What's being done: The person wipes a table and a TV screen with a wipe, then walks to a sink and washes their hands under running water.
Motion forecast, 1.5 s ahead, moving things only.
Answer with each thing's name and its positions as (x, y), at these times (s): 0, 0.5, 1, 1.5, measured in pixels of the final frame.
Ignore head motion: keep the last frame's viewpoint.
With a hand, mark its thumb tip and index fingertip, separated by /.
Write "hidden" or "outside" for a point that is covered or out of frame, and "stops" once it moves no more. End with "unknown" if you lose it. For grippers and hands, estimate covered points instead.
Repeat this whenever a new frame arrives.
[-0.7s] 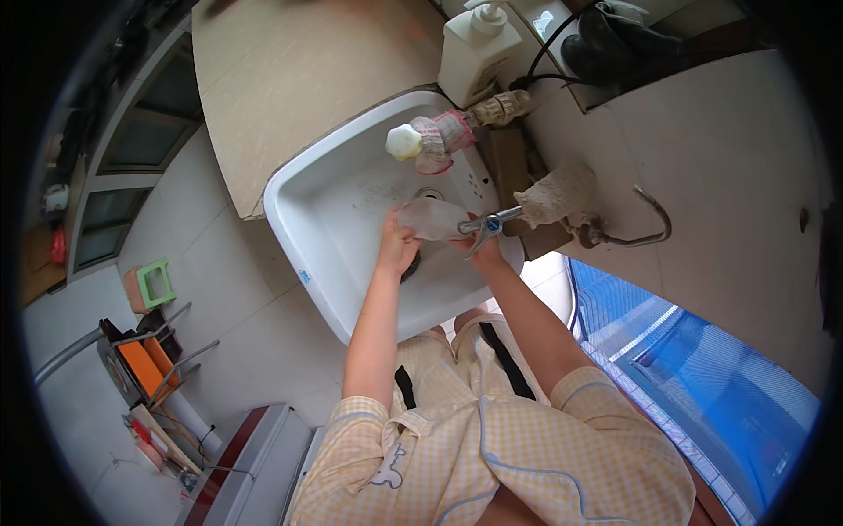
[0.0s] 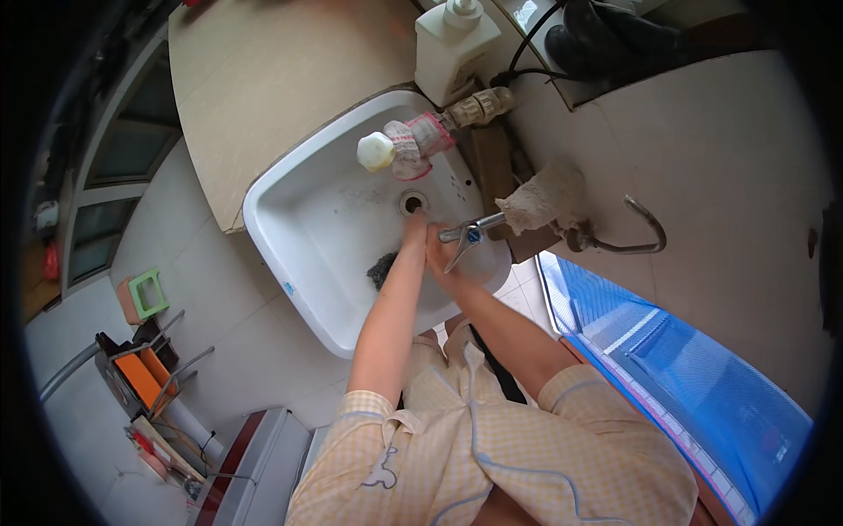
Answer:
white wet wipe: (423, 234) (431, 242) (439, 249) (439, 243)
left hand: (433, 206)/(440, 216) (443, 235)/(444, 227) (437, 213)/(443, 216) (424, 205)/(427, 215)
right hand: (428, 228)/(428, 234) (434, 233)/(432, 219) (462, 234)/(458, 238) (455, 228)/(452, 228)

